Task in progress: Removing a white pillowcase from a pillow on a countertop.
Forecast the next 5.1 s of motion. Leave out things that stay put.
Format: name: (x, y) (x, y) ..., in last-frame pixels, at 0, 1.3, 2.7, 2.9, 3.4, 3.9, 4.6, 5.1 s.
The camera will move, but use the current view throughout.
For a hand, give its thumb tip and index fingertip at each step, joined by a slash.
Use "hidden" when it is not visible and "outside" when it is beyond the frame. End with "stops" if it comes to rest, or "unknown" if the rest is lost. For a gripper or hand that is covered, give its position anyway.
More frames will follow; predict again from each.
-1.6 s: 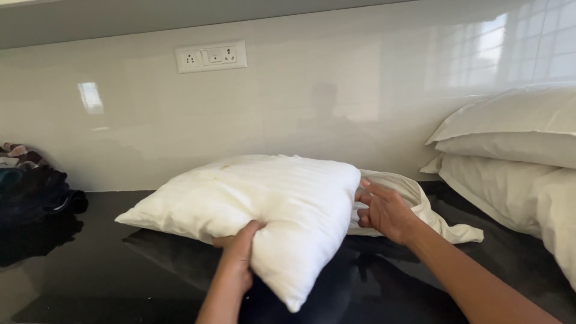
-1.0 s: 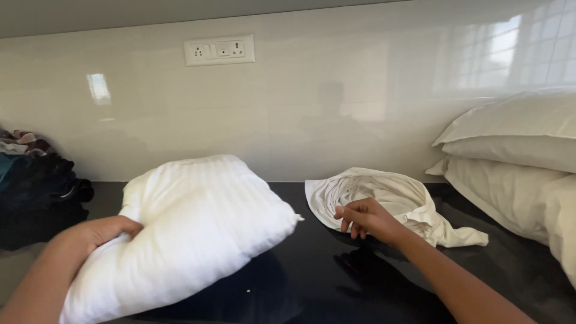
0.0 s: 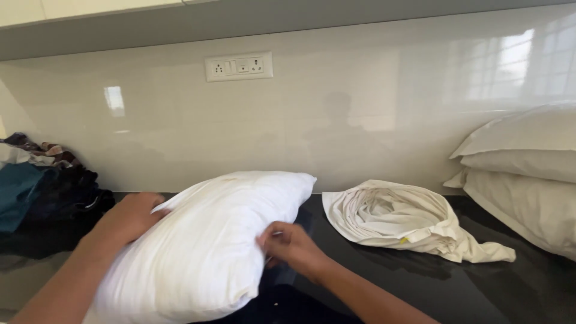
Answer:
bare white pillow: (205, 245) (88, 235) (150, 217) stops
white pillowcase with yellow tag: (400, 218) (400, 218) (398, 215) (397, 216) (389, 217) (379, 221) (383, 227) (368, 226)
left hand: (173, 213)/(160, 208) (113, 237)/(100, 200) (385, 253)/(373, 229) (376, 245)/(364, 235) (323, 210)/(323, 210) (323, 213)/(322, 209) (344, 225)/(332, 229) (257, 189)/(259, 196)
right hand: (261, 241)/(261, 245) (167, 228)/(191, 212) (421, 207)/(431, 213) (437, 205)/(433, 200) (429, 220)/(434, 197) (416, 227)/(424, 217) (448, 223)/(457, 228) (484, 202)/(481, 199)

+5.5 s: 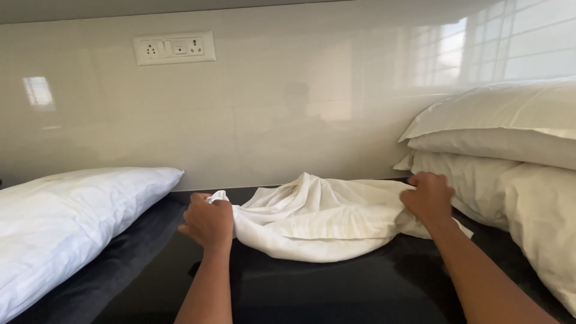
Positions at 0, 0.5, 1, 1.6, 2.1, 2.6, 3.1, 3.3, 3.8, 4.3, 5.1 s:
white pillowcase with yellow tag: (320, 219) (324, 217) (310, 206) (325, 219) (339, 230) (347, 207) (363, 214) (360, 213) (369, 238) (361, 233) (357, 241)
left hand: (215, 203)/(210, 200) (265, 194)/(260, 190) (211, 176)/(210, 177) (270, 183)/(268, 183) (318, 201)/(308, 201) (309, 206)/(299, 202) (278, 217)/(275, 212) (267, 214)/(264, 211) (305, 197)/(312, 193) (296, 197)/(297, 189) (321, 196)/(309, 194)
right hand: (409, 192)/(412, 184) (339, 243)/(338, 228) (375, 207)/(376, 205) (347, 209)/(332, 200) (317, 211)/(318, 212) (374, 154)/(364, 162) (435, 156)/(423, 161) (437, 157)/(427, 166) (322, 206)/(326, 176) (338, 186)/(332, 186) (319, 193)/(317, 194)

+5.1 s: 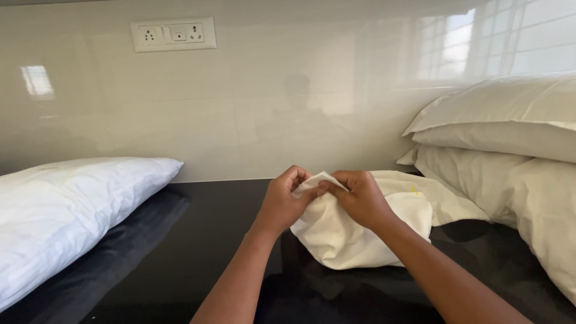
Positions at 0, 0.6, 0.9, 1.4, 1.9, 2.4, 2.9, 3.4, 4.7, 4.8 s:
white pillowcase with yellow tag: (360, 234) (355, 209) (360, 207) (379, 204) (392, 207) (386, 202) (384, 205) (379, 206) (375, 216) (374, 216)
left hand: (324, 189)/(312, 187) (303, 180)/(304, 171) (316, 183)/(311, 186) (314, 204)/(302, 203) (315, 220)/(303, 216) (294, 187)/(281, 187) (275, 195)/(272, 195) (259, 185)/(258, 187) (266, 191)/(259, 199) (275, 197)/(265, 202)
right hand: (322, 186)/(320, 187) (363, 146)/(355, 158) (382, 137)/(373, 149) (429, 126)/(418, 140) (454, 133)/(443, 144) (459, 137)/(448, 147) (472, 142)/(461, 152) (477, 145)/(468, 165) (453, 157)/(451, 178) (454, 157)/(450, 176)

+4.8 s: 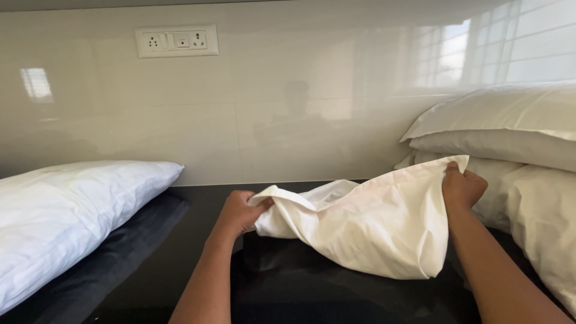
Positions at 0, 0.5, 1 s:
white pillowcase with yellow tag: (373, 221) (376, 223) (344, 209)
left hand: (275, 201)/(265, 206) (268, 239)/(268, 221) (197, 188)/(196, 183)

